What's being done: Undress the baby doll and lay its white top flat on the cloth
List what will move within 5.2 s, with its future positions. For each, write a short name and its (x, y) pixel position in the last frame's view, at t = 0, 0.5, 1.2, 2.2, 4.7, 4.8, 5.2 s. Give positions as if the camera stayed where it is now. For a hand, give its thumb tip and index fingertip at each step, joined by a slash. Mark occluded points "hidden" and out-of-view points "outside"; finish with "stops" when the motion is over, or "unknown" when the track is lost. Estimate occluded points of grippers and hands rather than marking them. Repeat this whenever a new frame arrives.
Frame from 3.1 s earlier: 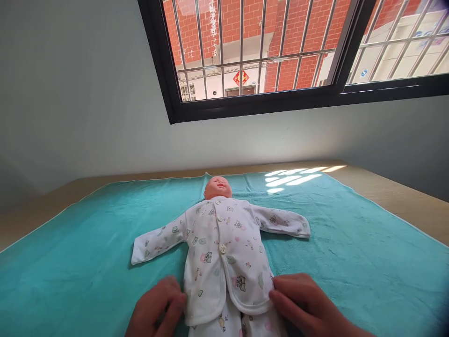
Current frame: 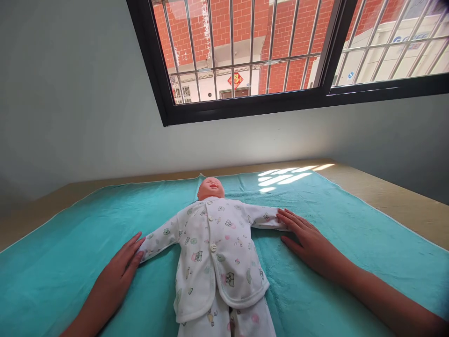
white buttoned baby top: (215, 248) (214, 248) (224, 238) stops
right hand: (282, 237)/(275, 215) (283, 234)/(279, 214) (236, 212)/(239, 214) (203, 204)/(216, 216) unknown

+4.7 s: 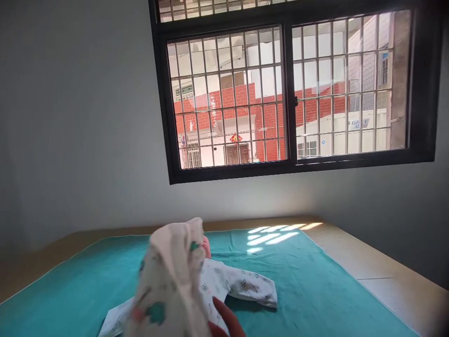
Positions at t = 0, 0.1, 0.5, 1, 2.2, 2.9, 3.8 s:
white buttoned baby top: (214, 292) (214, 292) (214, 292) (214, 292) (198, 309) (198, 313) (196, 314)
white garment with teal prints: hidden (225, 282) (326, 261) (304, 292) (306, 300) stops

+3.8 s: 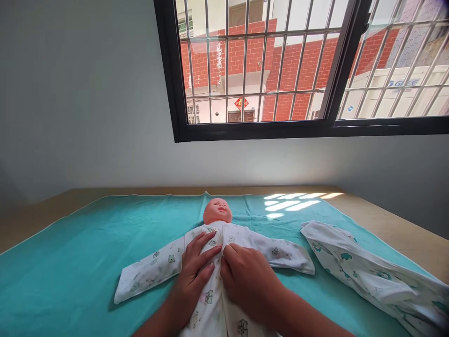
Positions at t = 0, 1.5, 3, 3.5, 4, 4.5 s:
left hand: (210, 264)/(221, 249) (213, 273)/(227, 253) (218, 274)/(225, 271) (220, 286)/(223, 290) (225, 290)/(225, 291) (225, 284)/(220, 288)
right hand: (227, 260)/(227, 270) (232, 252)/(236, 262) (222, 283)/(234, 291) (226, 312)/(227, 308) (228, 310)/(227, 309) (233, 301)/(236, 311)

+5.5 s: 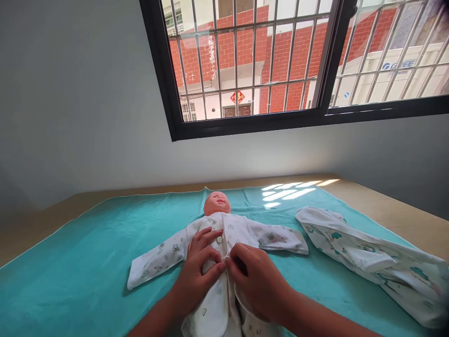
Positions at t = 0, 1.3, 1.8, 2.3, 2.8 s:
white buttoned baby top: (226, 262) (250, 256) (233, 258) (227, 259) (228, 257)
left hand: (224, 262)/(221, 267) (198, 237)/(198, 237) (168, 243)/(175, 236) (153, 244)/(155, 240) unknown
right hand: (231, 260)/(236, 271) (289, 232)/(286, 236) (288, 234)/(287, 239) (288, 235)/(286, 239) (289, 233)/(287, 235)

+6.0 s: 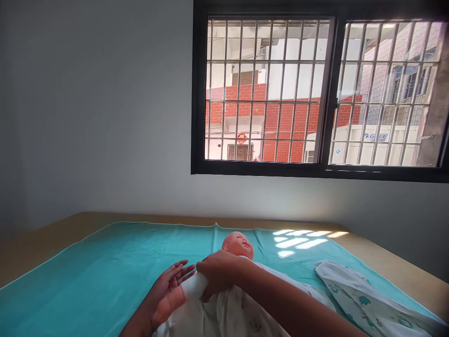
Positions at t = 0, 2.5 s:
white buttoned baby top: (200, 318) (291, 311)
left hand: (184, 264)/(185, 260) (265, 269)/(263, 264)
right hand: (202, 307)/(203, 285) (339, 282)/(348, 299)

